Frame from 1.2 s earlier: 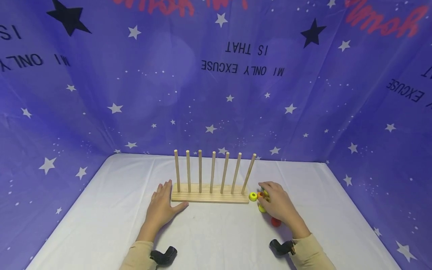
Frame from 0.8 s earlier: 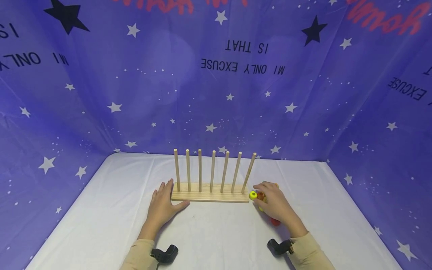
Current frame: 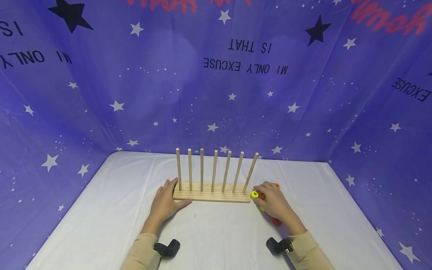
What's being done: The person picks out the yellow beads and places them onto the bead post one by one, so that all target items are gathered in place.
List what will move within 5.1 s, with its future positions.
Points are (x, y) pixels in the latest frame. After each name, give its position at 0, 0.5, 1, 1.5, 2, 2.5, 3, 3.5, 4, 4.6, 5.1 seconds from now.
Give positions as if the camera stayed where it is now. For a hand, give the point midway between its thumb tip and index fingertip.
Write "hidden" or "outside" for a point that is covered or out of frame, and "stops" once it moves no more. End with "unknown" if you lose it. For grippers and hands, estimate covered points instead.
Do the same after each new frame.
yellow bead: (254, 195) (254, 195) (256, 190) (267, 174) (272, 148) (246, 136) (213, 138) (187, 140) (177, 145) (177, 148) (177, 151)
right hand: (252, 195) (252, 196) (254, 191) (266, 175) (271, 149) (244, 137) (210, 140) (184, 142) (173, 148) (174, 150) (174, 154)

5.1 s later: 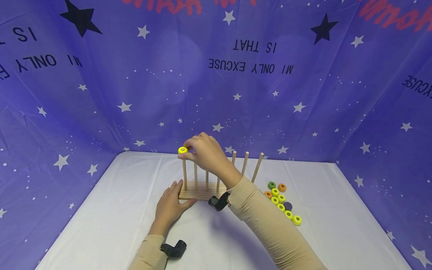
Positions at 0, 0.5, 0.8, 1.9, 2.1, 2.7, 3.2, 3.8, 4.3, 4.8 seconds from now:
yellow bead: (183, 151) (186, 188) stops
right hand: (180, 154) (180, 152) (186, 146) (261, 137) (273, 144) (289, 168) (286, 185) (272, 202) (270, 205) (266, 206)

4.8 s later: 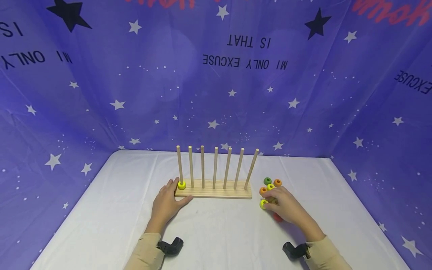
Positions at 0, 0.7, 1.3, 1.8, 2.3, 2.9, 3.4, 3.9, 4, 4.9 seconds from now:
yellow bead: (264, 204) (263, 205) (262, 206) (266, 194) (274, 171) (276, 148) (262, 138) (236, 135) (231, 135) (181, 141)
right hand: (262, 202) (260, 209) (259, 208) (262, 197) (271, 174) (273, 149) (259, 140) (232, 138) (228, 138) (176, 145)

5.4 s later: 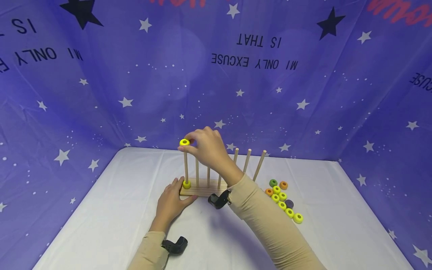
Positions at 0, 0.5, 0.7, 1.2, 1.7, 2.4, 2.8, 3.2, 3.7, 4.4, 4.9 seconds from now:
yellow bead: (184, 143) (185, 145) (185, 146) (185, 148) (187, 181) stops
right hand: (180, 145) (180, 148) (180, 149) (180, 150) (180, 150) (193, 140) (213, 137) (242, 133) (272, 140) (279, 171) (275, 189)

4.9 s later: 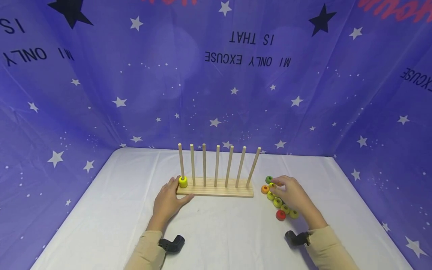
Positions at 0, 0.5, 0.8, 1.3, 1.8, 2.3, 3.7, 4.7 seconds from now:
yellow bead: (271, 196) (271, 196) (270, 194) (271, 194) (271, 196) (270, 198) (275, 159) (244, 131)
right hand: (270, 186) (269, 193) (267, 193) (267, 193) (269, 196) (267, 200) (272, 160) (240, 133)

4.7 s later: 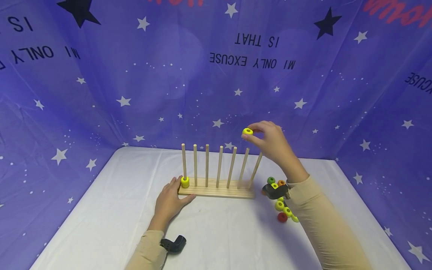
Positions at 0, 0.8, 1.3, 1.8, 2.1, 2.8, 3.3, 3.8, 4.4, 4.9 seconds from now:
yellow bead: (248, 132) (197, 135) (184, 138) (182, 141) (182, 142) (185, 176) stops
right hand: (244, 134) (192, 139) (179, 142) (177, 144) (178, 145) (179, 145) (196, 136) (238, 134) (276, 146) (279, 161)

